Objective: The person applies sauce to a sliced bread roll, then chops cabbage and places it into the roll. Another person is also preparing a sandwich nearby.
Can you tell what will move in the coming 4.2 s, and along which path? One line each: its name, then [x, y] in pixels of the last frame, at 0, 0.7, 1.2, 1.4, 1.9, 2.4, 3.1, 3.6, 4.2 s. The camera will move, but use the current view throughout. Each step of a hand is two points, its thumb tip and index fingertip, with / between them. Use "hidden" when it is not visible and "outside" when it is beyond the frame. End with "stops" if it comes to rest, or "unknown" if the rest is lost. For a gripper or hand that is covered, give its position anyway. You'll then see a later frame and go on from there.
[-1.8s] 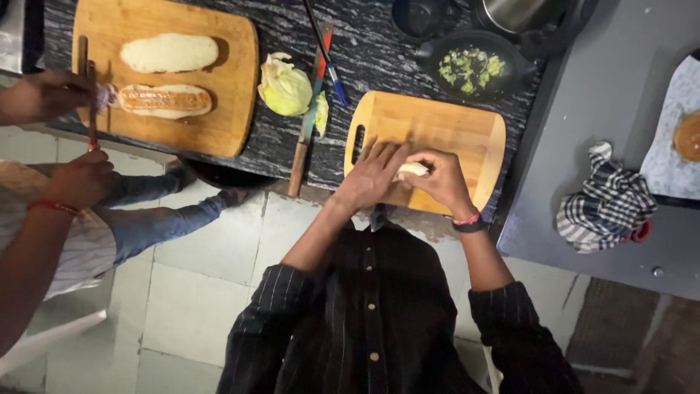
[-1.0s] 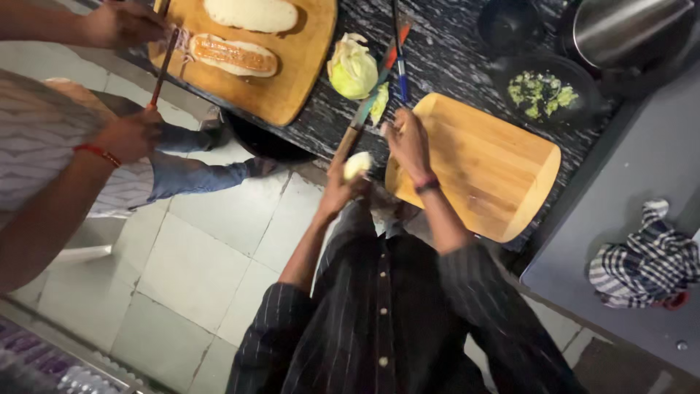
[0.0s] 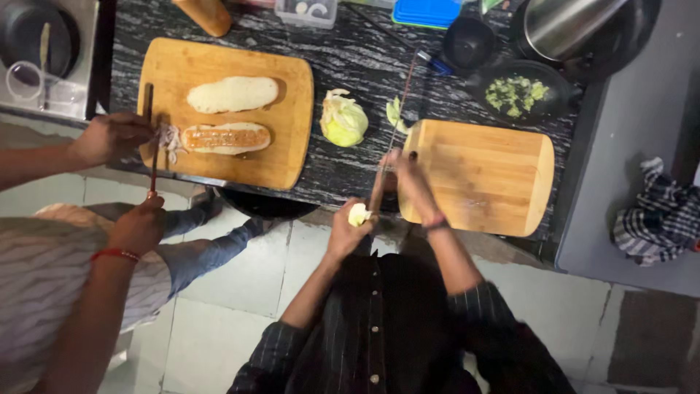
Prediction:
folded cabbage piece: [359, 214] [479, 175] [534, 186] [546, 186] [546, 186] [512, 181] [489, 173] [490, 165] [493, 166]
long red and teal knife with wooden handle: [394, 137] [567, 189] [574, 156] [573, 152] [582, 144] [582, 144] [582, 144] [582, 144] [573, 144]
left hand: [371, 222]/[369, 210] [489, 178]/[485, 161] [537, 183]/[539, 171] [541, 195]/[550, 176] [529, 199]/[543, 185] [524, 199]/[532, 188] [495, 180]/[495, 170] [482, 172]/[486, 163] [488, 177]/[489, 170]
right hand: [394, 152]/[385, 162] [544, 241]/[557, 228] [551, 211]/[574, 184] [547, 214]/[567, 188] [541, 198]/[544, 175] [523, 195]/[522, 188] [506, 170]/[503, 166] [496, 167]/[500, 163] [550, 205]/[563, 183]

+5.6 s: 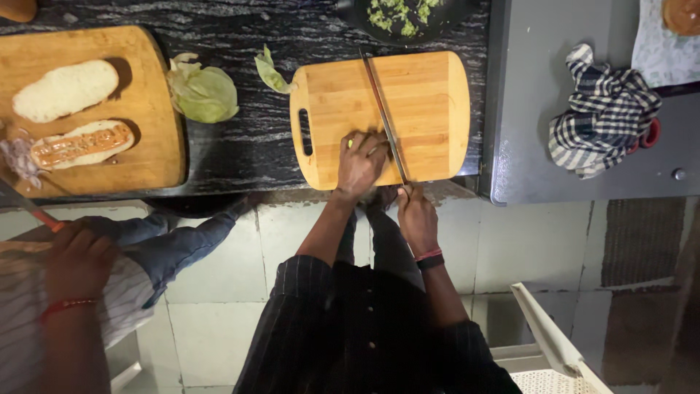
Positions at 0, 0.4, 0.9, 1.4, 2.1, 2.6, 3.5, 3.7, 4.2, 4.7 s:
folded cabbage piece: [370, 146] [373, 150] [371, 147] [373, 149] [369, 147] [367, 148] [377, 148] [379, 150] [380, 152] [375, 165]
long red and teal knife with wooden handle: [390, 137] [392, 153] [392, 151] [391, 141] [392, 137] [387, 140] [426, 118] [426, 128] stops
left hand: [384, 155]/[387, 148] [382, 164]/[387, 155] [385, 163]/[386, 155] [380, 165]/[385, 156] [378, 164]/[384, 153] [379, 165]/[381, 156] [376, 162]/[374, 157] [377, 162]/[377, 158] [380, 164]/[380, 158] [385, 166]/[377, 144]
right hand: [401, 193]/[411, 189] [408, 207]/[405, 221] [401, 197]/[397, 217] [400, 189]/[394, 206] [396, 183]/[393, 199] [392, 186]/[385, 204] [443, 173]/[466, 162] [400, 166]/[399, 145] [410, 126]/[401, 117] [387, 149]/[388, 142]

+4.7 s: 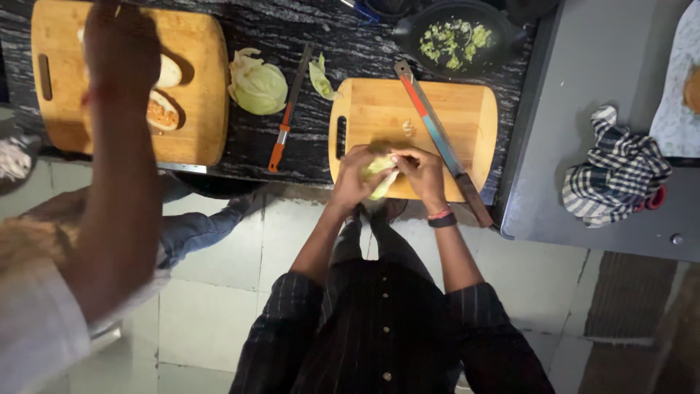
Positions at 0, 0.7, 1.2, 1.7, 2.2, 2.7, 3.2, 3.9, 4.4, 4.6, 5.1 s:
folded cabbage piece: [382, 172] [370, 163] [373, 164] [382, 147] [389, 176] [377, 177] [342, 164] [407, 158] [406, 162] [397, 159] [391, 153]
left hand: [391, 173]/[386, 151] [374, 164]/[372, 152] [374, 175]/[371, 167] [372, 154]/[373, 150] [385, 179]/[384, 171] [368, 182]/[373, 173] [337, 169]/[335, 163] [403, 170]/[406, 162] [398, 171]/[404, 154] [393, 167]/[400, 154] [382, 159]/[391, 148]
right hand: [396, 159]/[397, 153] [390, 170]/[388, 164] [388, 179]/[385, 175] [386, 171]/[384, 161] [393, 181]/[392, 165] [396, 172]/[401, 165] [381, 179]/[380, 177] [415, 160]/[408, 144] [408, 163]/[412, 153] [405, 164]/[401, 150] [403, 166]/[396, 153]

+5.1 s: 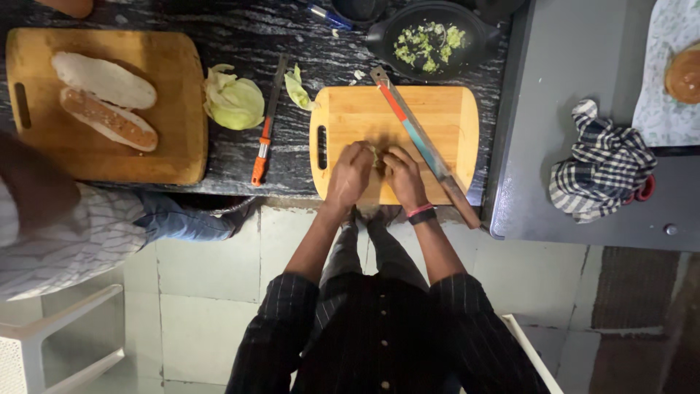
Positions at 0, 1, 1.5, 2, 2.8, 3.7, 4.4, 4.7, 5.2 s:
folded cabbage piece: [375, 156] [365, 163] [360, 161] [365, 166] [367, 165] [372, 156] stops
long red and teal knife with wooden handle: [425, 148] [394, 183] [380, 178] [383, 188] [375, 185] [377, 166] [378, 158] [373, 170] [376, 162]
left hand: [366, 163]/[374, 152] [365, 176]/[369, 165] [361, 177]/[367, 169] stops
right hand: [389, 168]/[381, 156] [390, 225]/[386, 227] [366, 218]/[372, 215] [374, 225]/[376, 227] [366, 219]/[370, 222] [370, 206]/[375, 208] [370, 197]/[374, 200] [366, 211]/[372, 214] [364, 202]/[369, 206]

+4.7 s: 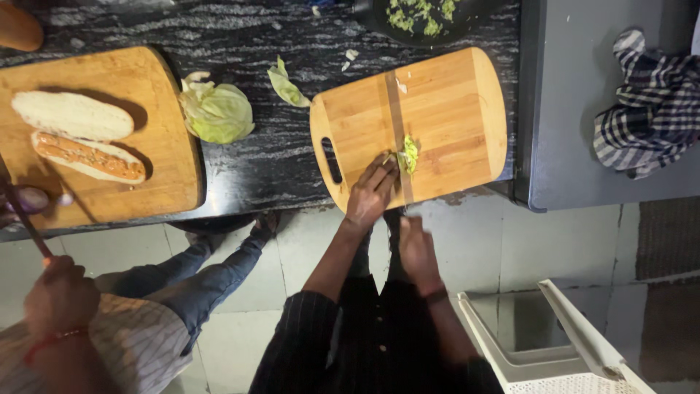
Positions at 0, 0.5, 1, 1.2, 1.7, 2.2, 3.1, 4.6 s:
long red and teal knife with wooden handle: [399, 166] [401, 157] [396, 154] [396, 157] [397, 152] stops
right hand: [403, 216]/[409, 218] [399, 208]/[404, 210] [399, 202]/[403, 205] [399, 211]/[404, 212] [399, 201]/[404, 205] [398, 204]/[403, 208] [397, 207]/[402, 206] [401, 199]/[403, 204]

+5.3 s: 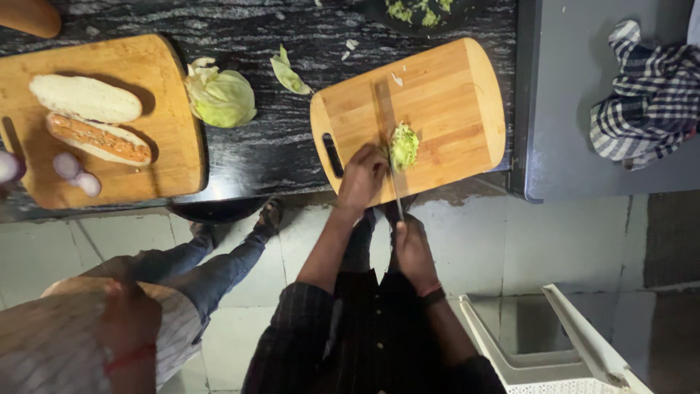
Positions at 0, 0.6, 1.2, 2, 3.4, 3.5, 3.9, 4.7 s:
folded cabbage piece: [402, 147] [400, 148] [391, 147] [387, 145] [392, 144] [395, 145] [392, 141] [389, 143]
long red and teal knife with wooden handle: [392, 175] [440, 172] [393, 145] [389, 148] [381, 159] [389, 163] [379, 148] [406, 149]
left hand: [385, 165]/[384, 160] [380, 160]/[406, 134] [385, 165]/[381, 142] [380, 162]/[378, 154] [371, 166]/[375, 157] [368, 162]/[375, 156] [371, 161]/[374, 153] [393, 162]/[388, 140]
right hand: [399, 224]/[400, 225] [454, 215]/[439, 234] [400, 199]/[403, 197] [400, 192]/[405, 193] [387, 210]/[398, 204] [394, 208]/[403, 204] [384, 193]/[388, 186] [423, 191]/[425, 185]

